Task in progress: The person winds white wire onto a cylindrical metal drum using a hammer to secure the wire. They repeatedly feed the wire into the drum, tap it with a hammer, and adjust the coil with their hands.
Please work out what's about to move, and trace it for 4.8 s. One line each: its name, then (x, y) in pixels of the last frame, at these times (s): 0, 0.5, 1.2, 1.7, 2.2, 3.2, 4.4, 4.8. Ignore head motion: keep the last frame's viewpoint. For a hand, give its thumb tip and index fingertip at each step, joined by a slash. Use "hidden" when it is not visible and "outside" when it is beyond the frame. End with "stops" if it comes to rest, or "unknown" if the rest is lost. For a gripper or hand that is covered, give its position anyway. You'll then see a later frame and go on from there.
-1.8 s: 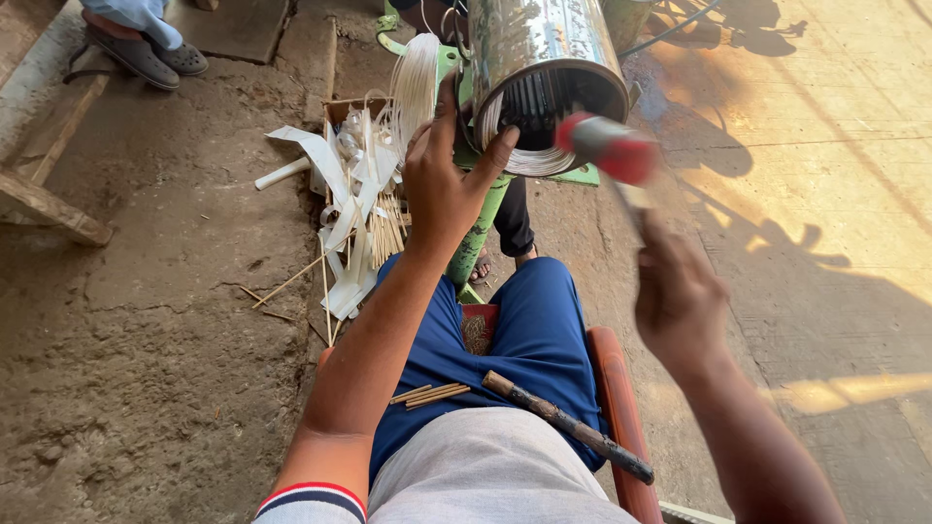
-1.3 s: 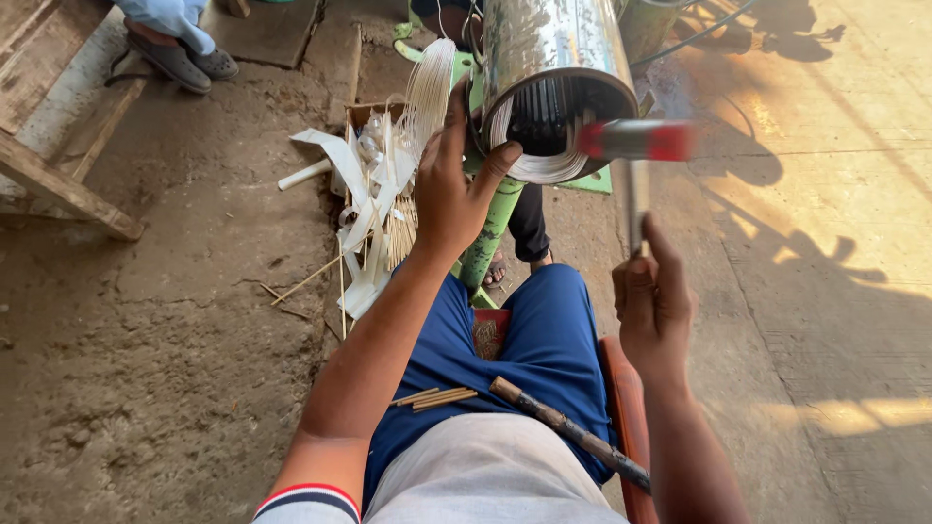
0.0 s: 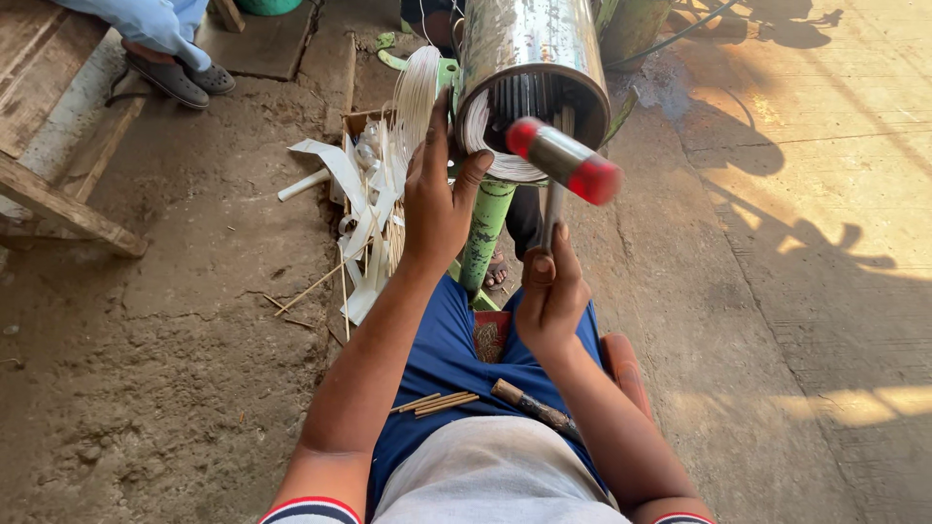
red-tipped mallet hammer: (559, 178) (524, 130) (582, 144) (581, 167) (541, 149) (589, 154) (715, 248) (711, 254)
cylindrical metal drum: (532, 82) (521, 81) (519, 76) (520, 84) (518, 82) (515, 78) (514, 67) (529, 72)
green swivel stand with hook: (498, 186) (498, 186) (498, 186) (498, 186) (498, 186) (498, 186) (480, 164) (439, 125)
left hand: (486, 159)/(434, 104) (478, 157)/(431, 95) (486, 153)/(430, 86) (486, 153)/(430, 94) (478, 160)/(429, 94) (469, 144)/(427, 95) (659, 145)/(626, 61) (554, 140)/(565, 103)
right hand: (540, 252)/(562, 214) (540, 239)/(539, 190) (622, 255)/(606, 204) (628, 259)/(617, 215) (576, 258)/(575, 214) (632, 256)/(629, 211) (706, 334)/(724, 297) (703, 332)/(728, 291)

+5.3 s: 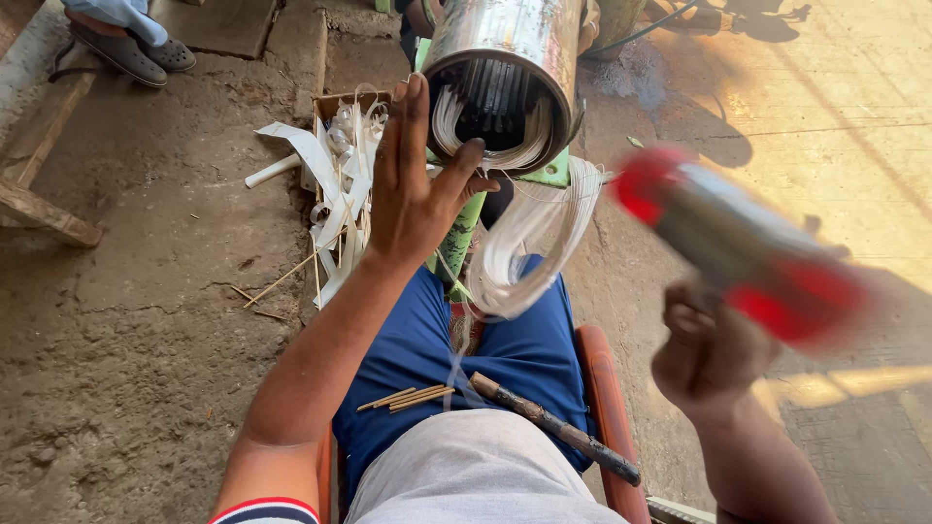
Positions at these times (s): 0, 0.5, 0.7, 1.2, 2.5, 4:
red-tipped mallet hammer: (728, 262) (506, 141) (500, 145) (529, 146) (506, 145) (611, 218)
left hand: (500, 174)/(485, 132) (495, 172)/(485, 132) (476, 154)/(487, 129) (495, 163)/(497, 140) (448, 151)/(431, 96) (495, 160)/(477, 135)
right hand: (701, 298)/(705, 275) (625, 219)/(592, 170) (629, 234)/(590, 175) (645, 232)/(604, 185) (561, 259)/(574, 210) (643, 302)/(644, 267)

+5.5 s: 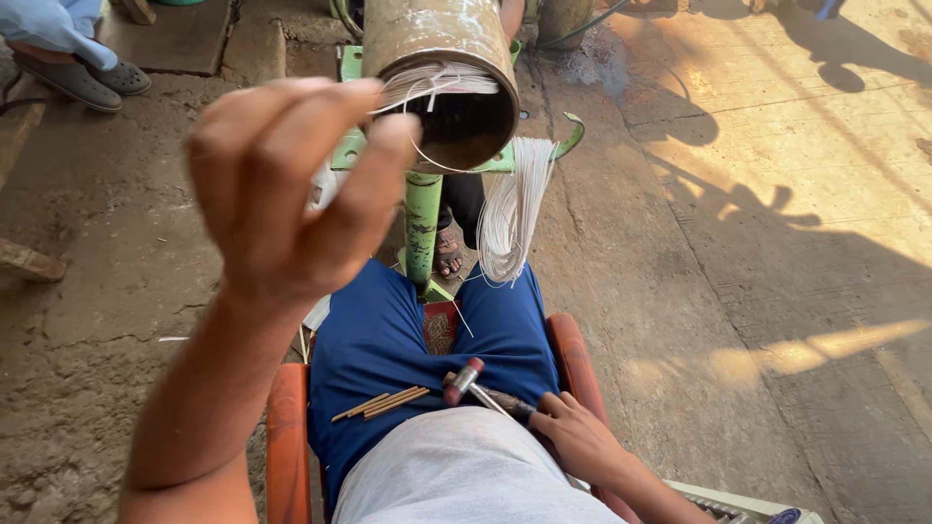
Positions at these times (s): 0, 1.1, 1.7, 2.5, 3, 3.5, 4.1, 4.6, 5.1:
cylindrical metal drum: (438, 76) (438, 76) (438, 76) (460, 83) (429, 93) (445, 90) (448, 94) (457, 87) (451, 95)
large white wire coil: (514, 208) (531, 201) (633, 325) (558, 142) (539, 215) stops
left hand: (391, 143)/(393, 128) (568, 190)/(565, 181) (632, 325)/(629, 296) (482, 37)/outside (381, 176)/(377, 158) (435, 116)/(383, 26) (430, 95)/(407, 27) (448, 81)/(415, 13) (392, 223)/(366, 183)
right hand: (537, 437)/(529, 428) (557, 326)/(556, 313) (660, 375)/(702, 286) (542, 154)/(559, 151) (590, 243)/(642, 205) (487, 190)/(547, 127) (489, 97)/(494, 40) (482, 70)/(496, 24) (492, 349)/(492, 341)

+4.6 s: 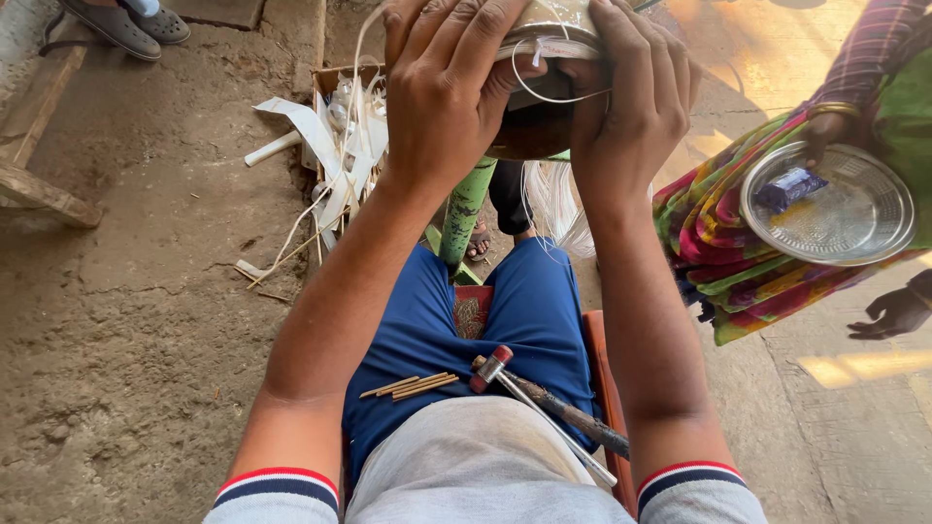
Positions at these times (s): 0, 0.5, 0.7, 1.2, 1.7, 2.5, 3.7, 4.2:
left hand: (540, 60)/outside (451, 205)/(432, 162) (421, 212)/(400, 173) (382, 242)/(377, 226) (413, 272)/(398, 271) (413, 267)/(397, 270) (450, 193)/(434, 144) (454, 192)/(435, 144)
right hand: (580, 50)/(604, 1) (533, 341)/(533, 333) (551, 325)/(561, 321) (549, 279)/(557, 284) (560, 267)/(567, 262) stops

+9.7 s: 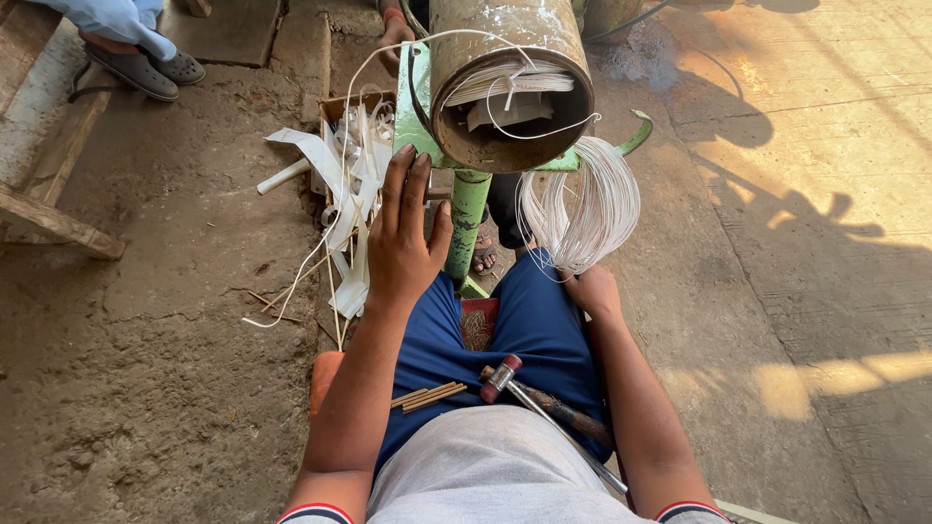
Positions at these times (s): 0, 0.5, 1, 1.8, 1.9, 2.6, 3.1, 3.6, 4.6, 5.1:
large white wire coil: (581, 205) (581, 205) (581, 205) (581, 205) (581, 205) (581, 205) (581, 205) (581, 205) (593, 208) (552, 202)
right hand: (559, 267)/(569, 265) (560, 265)/(571, 268) (560, 265)/(572, 267) (562, 264)/(572, 266) (563, 264)/(572, 266) (562, 265)/(572, 267) (562, 265)/(573, 267) (568, 265)/(577, 265) (603, 158)/(616, 144) (666, 72)/(666, 65)

